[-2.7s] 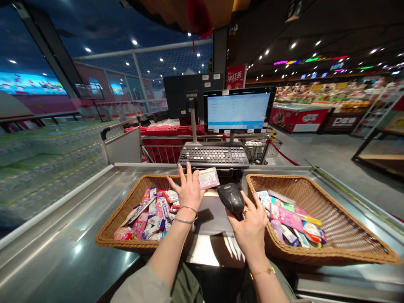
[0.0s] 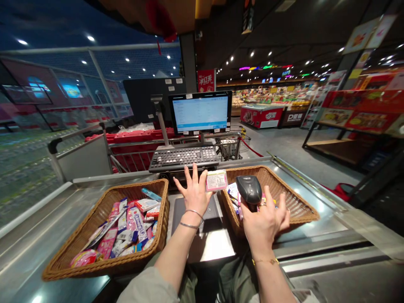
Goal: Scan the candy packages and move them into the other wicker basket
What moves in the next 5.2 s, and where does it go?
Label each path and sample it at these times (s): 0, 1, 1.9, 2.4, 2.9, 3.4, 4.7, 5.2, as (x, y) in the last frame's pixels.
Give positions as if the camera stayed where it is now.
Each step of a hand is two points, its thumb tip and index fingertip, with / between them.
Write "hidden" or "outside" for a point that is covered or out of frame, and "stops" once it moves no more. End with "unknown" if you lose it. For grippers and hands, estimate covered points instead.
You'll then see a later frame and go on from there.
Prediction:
black handheld barcode scanner: (249, 190) (271, 191) (231, 189) (203, 192) (187, 194) (182, 195) stops
pale pink flat candy box: (217, 180) (234, 189) (254, 194) stops
white and red chocolate box: (148, 205) (148, 205) (148, 205) (148, 205) (148, 205) (148, 205) (148, 205) (138, 203)
left hand: (212, 190)/(206, 172) (241, 190)/(239, 173) (201, 187)/(194, 173) unknown
right hand: (242, 198)/(250, 199) (263, 198)/(276, 193) (227, 198)/(236, 190) (201, 202)/(207, 193) (184, 205)/(190, 198) (180, 205)/(184, 201) stops

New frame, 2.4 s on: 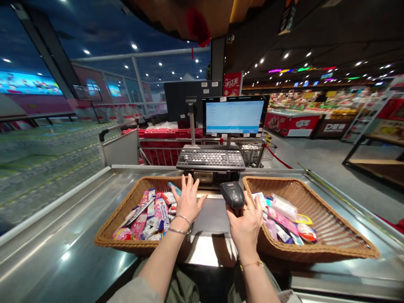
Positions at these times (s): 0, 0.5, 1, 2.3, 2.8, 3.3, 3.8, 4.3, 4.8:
black handheld barcode scanner: (232, 195) (215, 194) (210, 194) (209, 194) (210, 195) (213, 196) (221, 195) (228, 197) (226, 199)
white and red chocolate box: (169, 198) (169, 198) (169, 198) (169, 198) (165, 194) (176, 189) (191, 189) (198, 188) (203, 186)
right hand: (230, 205)/(237, 197) (213, 204)/(218, 199) (208, 204)/(211, 201) (207, 204)/(211, 202) (208, 204)/(211, 202) (211, 205)/(215, 201) (219, 205)/(224, 199) (226, 206)/(230, 202) (227, 211)/(229, 206)

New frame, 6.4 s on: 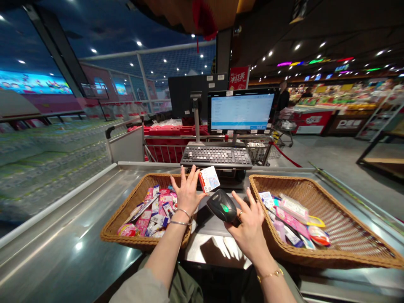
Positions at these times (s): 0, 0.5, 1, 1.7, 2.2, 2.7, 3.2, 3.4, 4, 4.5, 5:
black handheld barcode scanner: (222, 206) (231, 202) (243, 200) (270, 200) (295, 203) (326, 205) (331, 207) (323, 203) (255, 190) (221, 189) (206, 190)
white and red chocolate box: (209, 179) (209, 179) (218, 180) (233, 180) (248, 182) (269, 190) (301, 230) stops
right hand: (229, 219)/(228, 216) (235, 214)/(234, 207) (243, 212)/(246, 207) (264, 211)/(275, 199) (285, 210)/(303, 204) (310, 210)/(330, 210) (314, 209)/(335, 211) (306, 208)/(321, 211) (249, 199)/(257, 196) (216, 198)/(222, 192) (203, 200)/(208, 195)

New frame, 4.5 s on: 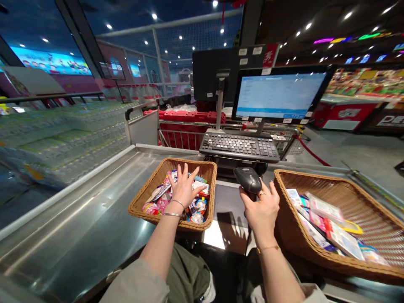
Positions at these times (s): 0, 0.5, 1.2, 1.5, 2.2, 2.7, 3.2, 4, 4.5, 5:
black handheld barcode scanner: (248, 180) (230, 180) (228, 181) (228, 181) (230, 182) (231, 182) (235, 181) (250, 184) (261, 185) (262, 188)
white and blue candy stick pack: (174, 177) (174, 177) (174, 177) (174, 179) (179, 177) (194, 174) (209, 171) (227, 167) (241, 165) (245, 165)
left hand: (203, 186)/(198, 169) (182, 186)/(176, 173) (177, 188)/(173, 188) (179, 188)/(172, 182) (180, 185)/(172, 178) (184, 181)/(184, 177) (197, 176)/(201, 171) (210, 172)/(217, 163) (226, 169)/(230, 160) (231, 169)/(236, 160)
right hand: (243, 189)/(249, 183) (227, 189)/(232, 185) (225, 191)/(229, 186) (224, 190)/(229, 187) (227, 191)/(231, 187) (228, 191)/(232, 187) (231, 191)/(236, 187) (246, 194)/(253, 186) (257, 195)/(263, 188) (260, 198)/(264, 192)

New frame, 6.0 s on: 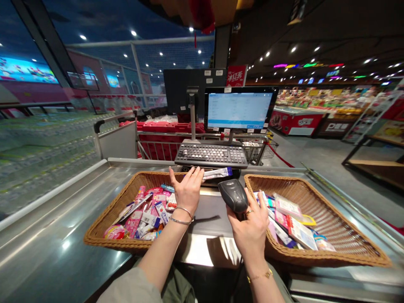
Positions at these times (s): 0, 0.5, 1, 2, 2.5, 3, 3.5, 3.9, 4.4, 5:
black handheld barcode scanner: (234, 196) (264, 198) (291, 204) (349, 219) (349, 217) (311, 204) (258, 193) (227, 192) (209, 192) (201, 192)
white and blue candy stick pack: (217, 173) (232, 176) (248, 181) (286, 198) (284, 219) stops
left hand: (202, 179)/(207, 170) (217, 180)/(221, 171) (233, 183)/(238, 175) (268, 193)/(275, 189) (279, 204)/(284, 191) (254, 202)/(254, 185) (207, 192)/(206, 177) (181, 194)/(182, 181) (176, 200)/(177, 187) (177, 201)/(175, 193)
right hand: (231, 207)/(237, 196) (256, 207)/(267, 198) unknown

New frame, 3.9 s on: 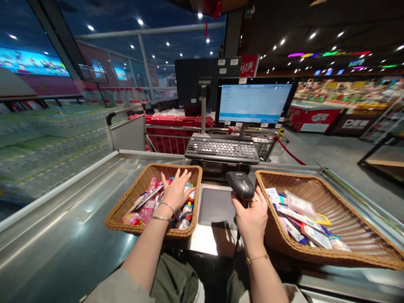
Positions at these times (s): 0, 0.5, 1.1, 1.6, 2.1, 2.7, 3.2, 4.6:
black handheld barcode scanner: (241, 186) (221, 185) (213, 185) (213, 185) (213, 185) (214, 187) (217, 187) (222, 190)
white and red chocolate box: (187, 192) (187, 192) (187, 192) (187, 192) (187, 193) (186, 188) (185, 172) (200, 165)
left hand: (193, 186)/(193, 173) (187, 192)/(187, 180) (187, 193)/(184, 185) (189, 199)/(182, 191) (188, 204)/(183, 192) (185, 198)/(182, 185) (182, 180)/(181, 164) (195, 175)/(193, 157)
right hand: (235, 195)/(240, 191) (217, 195)/(221, 189) (211, 195)/(213, 190) (211, 195)/(214, 189) (211, 195)/(214, 189) (212, 196)/(214, 191) (215, 198)/(218, 193) (222, 199)/(225, 191)

